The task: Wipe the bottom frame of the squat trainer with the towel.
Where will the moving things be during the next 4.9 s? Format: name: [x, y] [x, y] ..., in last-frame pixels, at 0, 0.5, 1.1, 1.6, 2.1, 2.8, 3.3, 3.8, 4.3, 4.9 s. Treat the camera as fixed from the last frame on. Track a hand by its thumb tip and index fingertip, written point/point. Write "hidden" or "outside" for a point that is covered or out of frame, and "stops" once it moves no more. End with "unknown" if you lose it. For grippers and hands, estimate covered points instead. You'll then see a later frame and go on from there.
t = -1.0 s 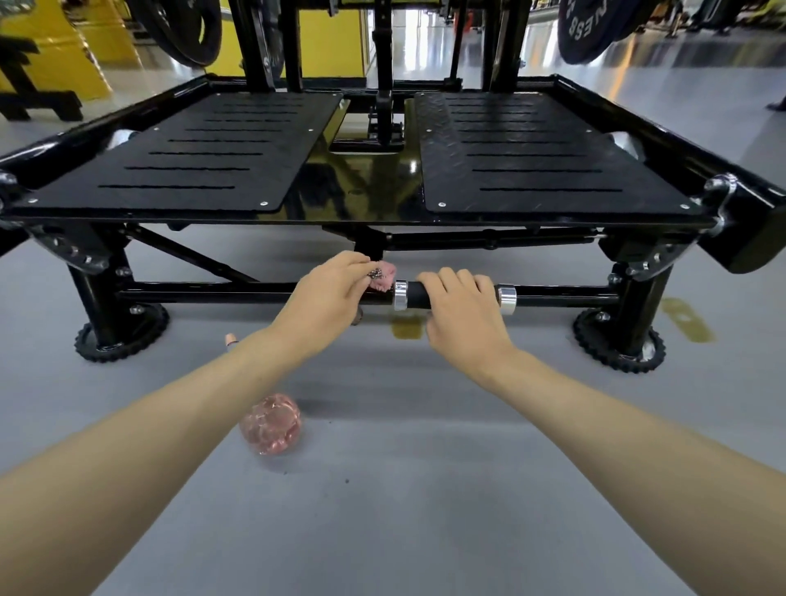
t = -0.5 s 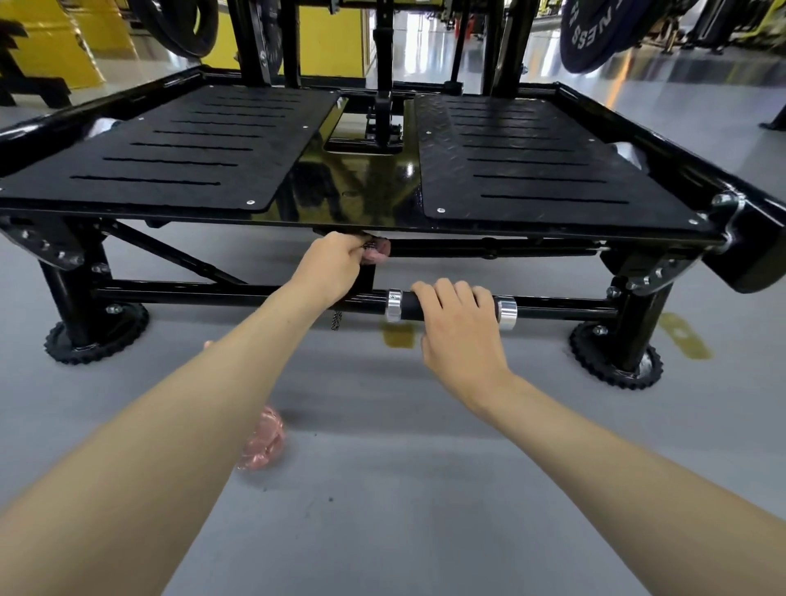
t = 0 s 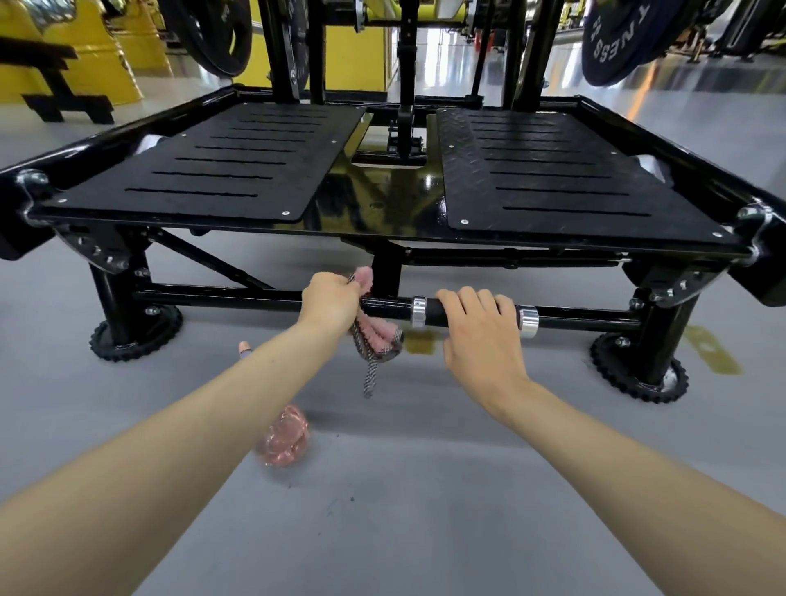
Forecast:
pink towel: [373, 327] [412, 284] [385, 338] [384, 285] [335, 332] [402, 313] [411, 309] [405, 313] [381, 308] [377, 310]
left hand: [354, 285]/[357, 303] [371, 270]/[389, 269] [351, 266]/[393, 291] [369, 285]/[399, 283] [337, 289]/[356, 297] [373, 280]/[379, 277] [382, 319]/[393, 313] [376, 320]/[395, 301] [393, 292]/[380, 288] [364, 302]/[383, 294]
right hand: [462, 342]/[449, 306] [464, 342]/[451, 305] [454, 331]/[437, 294] [451, 331]/[436, 292] [452, 332]/[437, 289] [448, 336]/[439, 295] [449, 335]/[438, 294] [447, 333]/[439, 295] [456, 334]/[441, 300] [460, 335]/[440, 292]

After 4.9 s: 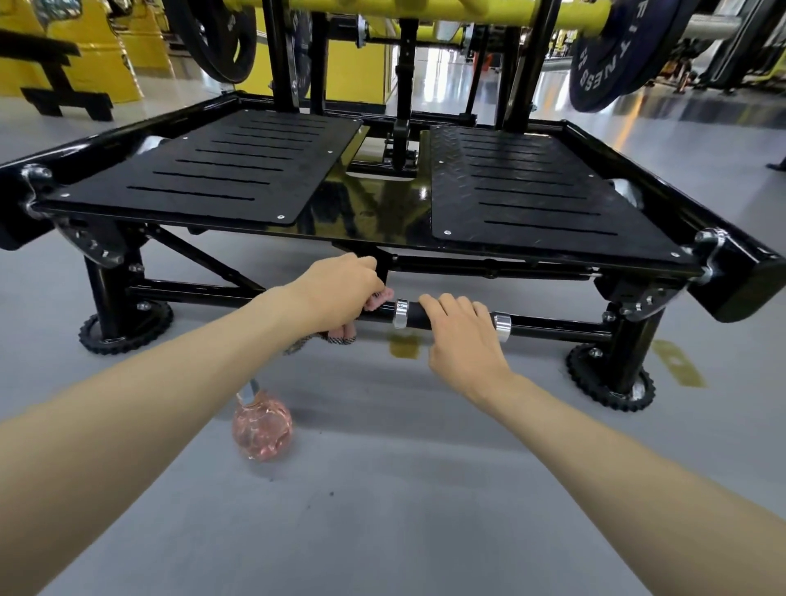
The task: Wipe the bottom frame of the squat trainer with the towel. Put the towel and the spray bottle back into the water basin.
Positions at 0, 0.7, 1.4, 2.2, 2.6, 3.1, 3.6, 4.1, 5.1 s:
pink towel: [362, 311] [363, 412] [297, 333] [311, 425] outside hidden outside outside outside
pink spray bottle: [262, 424] [262, 424] [262, 424] [240, 423] outside hidden outside outside outside
left hand: [350, 303]/[369, 296] [365, 394]/[383, 392] [251, 335]/[282, 299] [243, 392]/[247, 384] outside unknown
right hand: [439, 337]/[422, 296] [446, 371]/[432, 295] [296, 330]/[311, 333] [298, 446]/[296, 425] outside unknown

